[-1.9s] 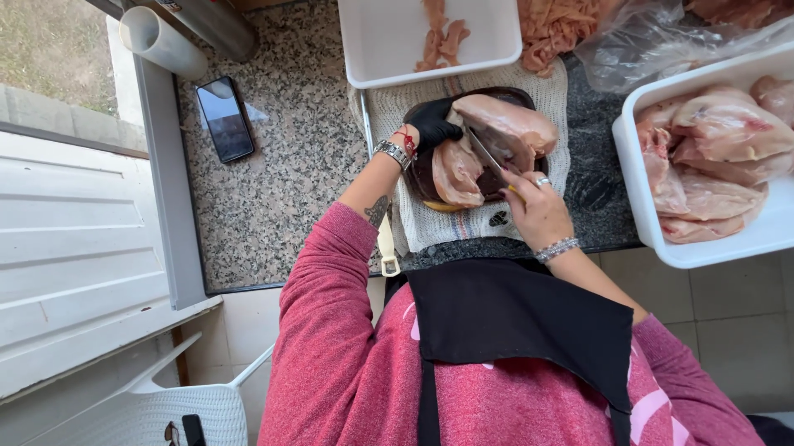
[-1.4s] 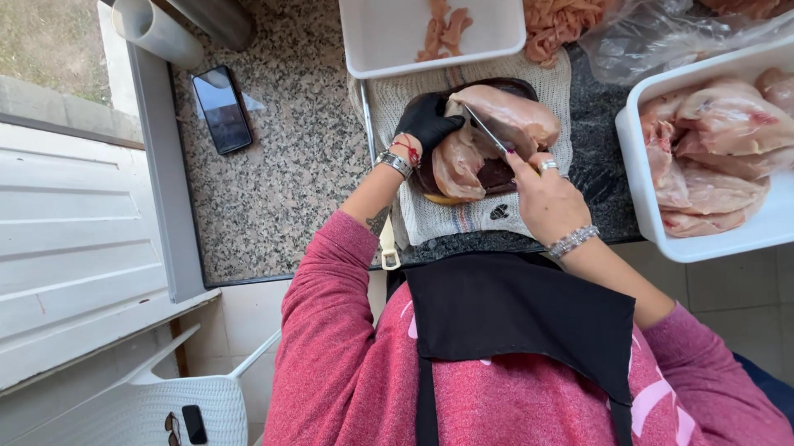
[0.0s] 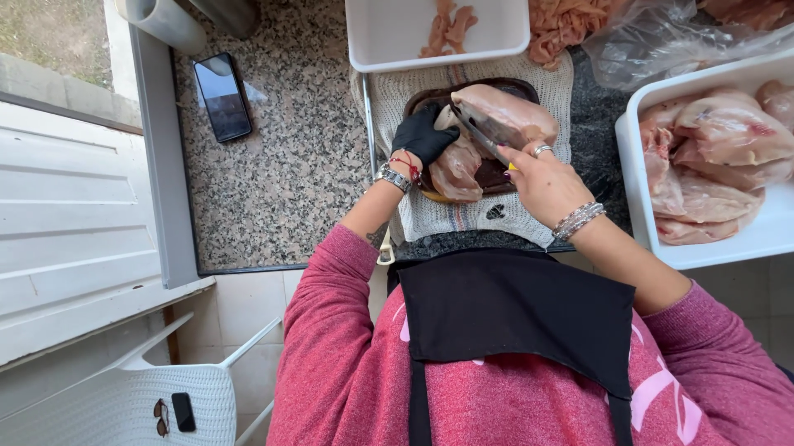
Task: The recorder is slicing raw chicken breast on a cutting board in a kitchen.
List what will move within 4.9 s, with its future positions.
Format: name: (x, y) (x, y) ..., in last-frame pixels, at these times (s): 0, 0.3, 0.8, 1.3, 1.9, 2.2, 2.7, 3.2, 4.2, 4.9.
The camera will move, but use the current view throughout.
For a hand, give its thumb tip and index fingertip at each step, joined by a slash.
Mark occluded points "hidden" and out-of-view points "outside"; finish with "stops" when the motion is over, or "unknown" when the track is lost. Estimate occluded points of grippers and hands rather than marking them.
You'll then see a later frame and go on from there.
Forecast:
yellow-handled knife: (499, 154) (492, 148) (522, 177) (533, 160) (607, 178) (529, 190) (471, 180) (465, 181) (530, 204) (605, 209)
boneless chicken fillet: (455, 165) (456, 166) (456, 162) (453, 157) (480, 138) (466, 145) stops
bone-in chicken breast: (509, 119) (509, 119) (509, 119) (519, 105) (533, 105) stops
left hand: (463, 131)/(441, 109) (461, 132)/(441, 112) (452, 129)/(431, 114) (454, 162)/(438, 134) (437, 139)/(445, 139) (436, 184)/(441, 167) (432, 190)/(436, 161) (428, 189)/(433, 163) (420, 169)/(422, 154) (568, 57)/(569, 28)
right hand: (511, 173)/(503, 152) (502, 171)/(493, 151) (535, 200)/(523, 181) (553, 190)/(541, 169) (608, 206)/(613, 175) (538, 218)/(533, 192) (483, 202)/(473, 180) (482, 204)/(469, 183) (550, 227)/(542, 204) (603, 236)/(614, 203)

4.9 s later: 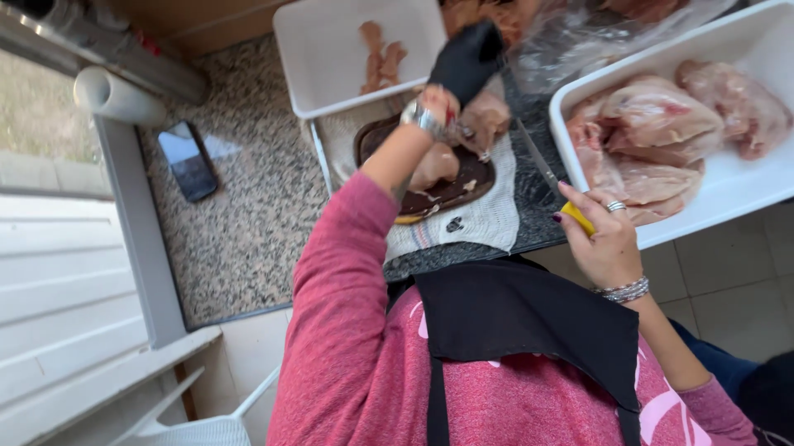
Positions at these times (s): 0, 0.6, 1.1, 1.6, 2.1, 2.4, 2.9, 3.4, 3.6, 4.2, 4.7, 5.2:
yellow-handled knife: (557, 193) (559, 194) (555, 182) (635, 201) (771, 243) (667, 212) (566, 197) (575, 199) (558, 199) (519, 209) (515, 198) (480, 187)
boneless chicken fillet: (434, 165) (434, 165) (437, 179) (534, 123) (686, 137) (722, 170) stops
bone-in chicken breast: (484, 121) (484, 121) (484, 121) (484, 121) (484, 121) (456, 117) (460, 122) (467, 172) (460, 160) (423, 163) (430, 171) (423, 177)
left hand: (499, 59)/(492, 33) (464, 57)/(481, 36) (459, 157)/(452, 152) (572, 130)/(541, 78) (693, 113)/(707, 86) (487, 143)/(496, 135) (514, 120)/(497, 105) (481, 129)/(459, 119) (459, 150)/(427, 119) (414, 171)/(409, 122) (443, 147)/(420, 136) (433, 166)/(426, 145)
right hand: (562, 219)/(563, 186) (565, 219)/(566, 185) (553, 202)/(555, 169) (627, 213)/(655, 181) (742, 254)/(787, 231) (651, 231)/(669, 207) (558, 217)/(570, 188) (562, 219)/(575, 195) (547, 222)/(561, 194) (523, 238)/(525, 207) (524, 224)/(520, 192) (503, 210)/(484, 190)

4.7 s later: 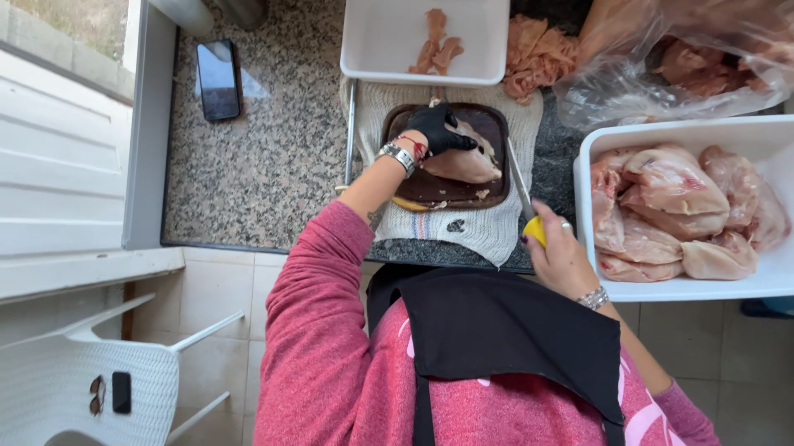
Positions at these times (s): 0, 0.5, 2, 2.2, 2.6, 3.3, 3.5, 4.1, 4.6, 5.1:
yellow-handled knife: (528, 211) (501, 188) (489, 179) (514, 196) (532, 209) (436, 187) (424, 179) (417, 171) (415, 181) (422, 205)
bone-in chicken breast: (462, 155) (453, 158) (451, 159) (450, 161) (417, 145) (383, 141) (374, 132) (373, 139) (382, 145) (400, 147)
left hand: (473, 143)/(454, 126) (457, 158)/(457, 136) (453, 166)/(454, 140) (452, 166)/(453, 139) (430, 147)/(401, 132) (429, 177)/(413, 110) (429, 173)/(410, 105) (426, 171)/(413, 109) (421, 174)/(413, 110) (407, 181)/(418, 127)
right hand: (529, 238)/(535, 206) (515, 217)/(505, 192) (521, 212)/(502, 190) (541, 220)/(524, 199) (545, 231)/(530, 199) (440, 195)/(437, 172) (426, 190)/(427, 169) (420, 191)/(433, 189) (422, 210)/(432, 200) (430, 242)/(431, 206)

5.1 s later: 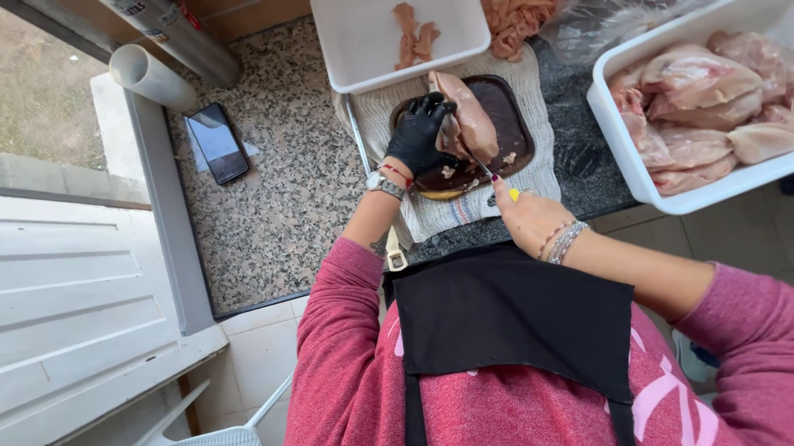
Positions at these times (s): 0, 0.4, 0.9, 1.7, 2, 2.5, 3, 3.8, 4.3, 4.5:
yellow-handled knife: (493, 177) (504, 185) (575, 187) (539, 143) (527, 135) (536, 132) (614, 153) (496, 119) (526, 130) (547, 136)
left hand: (458, 162)/(454, 105) (464, 145)/(459, 131) (459, 98)/(452, 104) (475, 146)/(474, 125) (486, 154)/(484, 136) (486, 154)/(490, 140) (479, 151)/(482, 137) (486, 159)/(488, 145) (474, 171)/(478, 156) (462, 168)/(470, 157)
right hand: (515, 212)/(501, 175) (527, 225)/(512, 190) (570, 203)/(581, 181) (549, 165)/(543, 146) (540, 156)/(535, 142) (550, 140)/(541, 133) (638, 156)/(621, 151) (519, 133)/(515, 123) (544, 135)/(532, 130) (571, 142)/(555, 139)

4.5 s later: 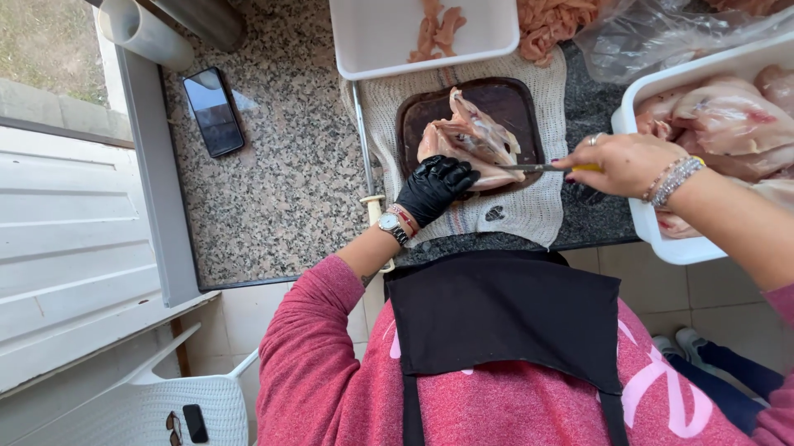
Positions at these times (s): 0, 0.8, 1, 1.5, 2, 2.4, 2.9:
yellow-handled knife: (552, 167) (503, 148) (500, 153) (529, 171) (580, 198) (532, 172) (551, 189)
bone-in chicken breast: (471, 144) (475, 144) (475, 148) (479, 148) (490, 151) (493, 153) (487, 148)
left hand: (462, 185)/(472, 174) (480, 174)/(479, 165) (477, 179)/(478, 167) (475, 187)/(475, 167) (472, 165)/(487, 160) (476, 147)/(493, 137) (460, 146)/(467, 126)
right hand: (576, 178)/(560, 171) (516, 166)/(510, 155) (518, 172)/(517, 161) (551, 189)/(547, 181) (606, 215)/(596, 200) (547, 190)/(542, 170) (572, 206)/(563, 187)

